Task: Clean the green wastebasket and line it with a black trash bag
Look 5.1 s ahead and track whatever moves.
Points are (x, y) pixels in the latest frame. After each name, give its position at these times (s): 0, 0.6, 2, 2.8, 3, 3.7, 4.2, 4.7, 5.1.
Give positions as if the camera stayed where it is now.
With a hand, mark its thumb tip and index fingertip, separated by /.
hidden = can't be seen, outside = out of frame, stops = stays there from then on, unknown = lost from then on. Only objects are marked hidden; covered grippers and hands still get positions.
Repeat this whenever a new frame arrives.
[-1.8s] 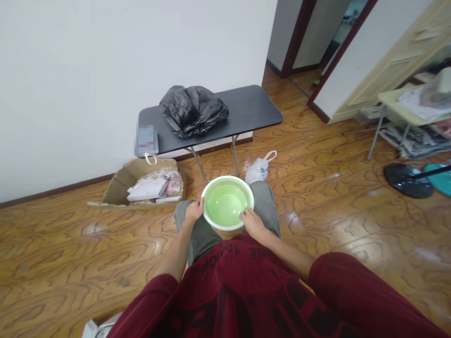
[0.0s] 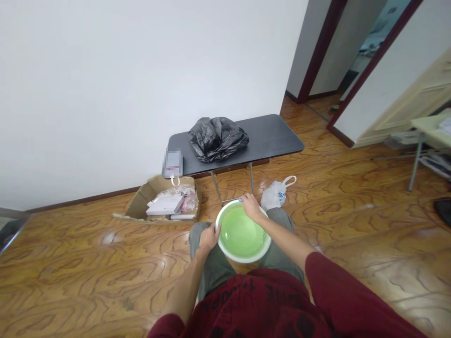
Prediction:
small bluish cleaning cloth: (241, 199) (247, 198) (214, 219) (221, 209) (214, 214) (242, 196) (237, 197) (256, 199) (250, 199)
right hand: (245, 201)/(241, 200) (252, 200)/(248, 198) (217, 221)/(215, 220) (225, 211)/(219, 210) (217, 216)/(213, 217) (248, 199)/(242, 197) (241, 199)/(235, 198) (260, 201)/(256, 200) (253, 200)/(248, 200)

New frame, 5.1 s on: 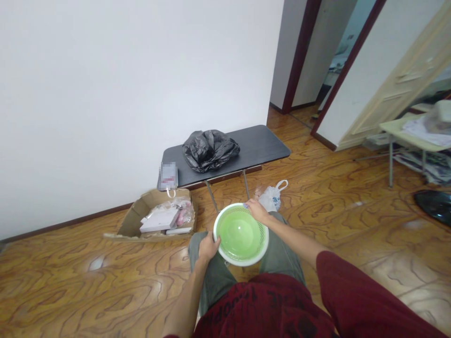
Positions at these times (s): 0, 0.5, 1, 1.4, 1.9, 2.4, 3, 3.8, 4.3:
small bluish cleaning cloth: (246, 206) (256, 225) (248, 259) hidden hidden hidden (237, 260) (226, 263) (233, 260)
right hand: (249, 206)/(244, 206) (260, 228)/(258, 231) (254, 262)/(251, 262) (260, 240)/(258, 243) unknown

